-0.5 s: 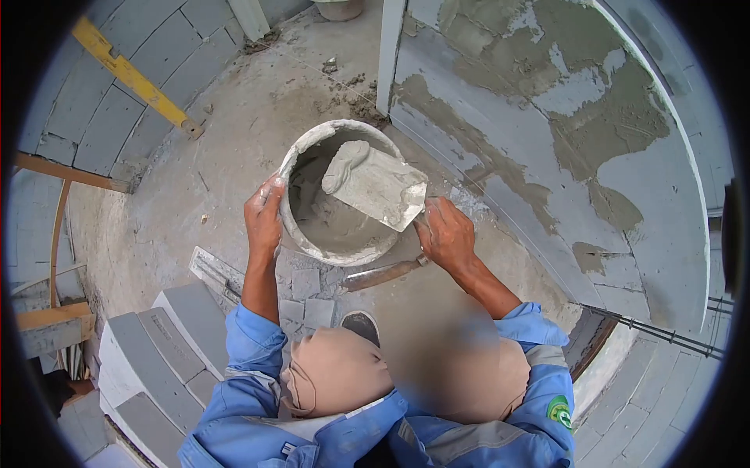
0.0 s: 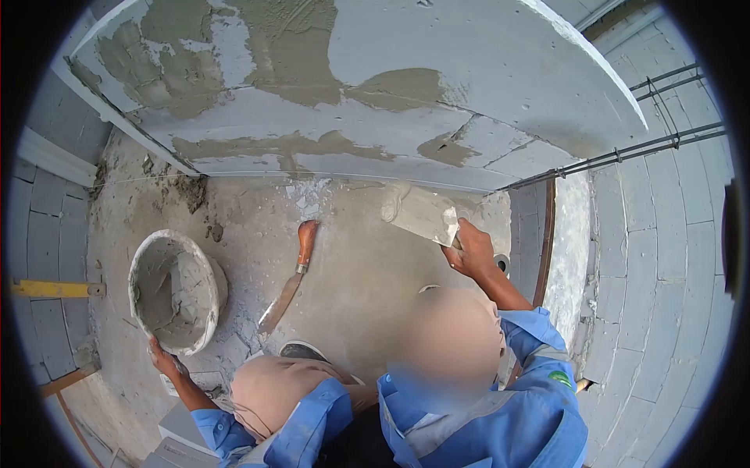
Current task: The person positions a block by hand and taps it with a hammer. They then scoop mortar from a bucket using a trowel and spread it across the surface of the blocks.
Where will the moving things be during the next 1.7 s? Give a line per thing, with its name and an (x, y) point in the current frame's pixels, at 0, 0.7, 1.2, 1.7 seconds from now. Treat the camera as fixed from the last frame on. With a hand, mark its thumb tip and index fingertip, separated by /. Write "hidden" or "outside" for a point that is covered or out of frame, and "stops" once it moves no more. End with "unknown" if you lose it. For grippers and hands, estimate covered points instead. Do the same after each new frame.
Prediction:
metal mortar trowel: (422, 215) (478, 156) (495, 164) (459, 167)
left hand: (151, 339)/(155, 332) (168, 350)/(174, 355) stops
right hand: (442, 245)/(450, 233) (498, 187)/(501, 188) (511, 199)/(519, 198) (482, 195)/(489, 192)

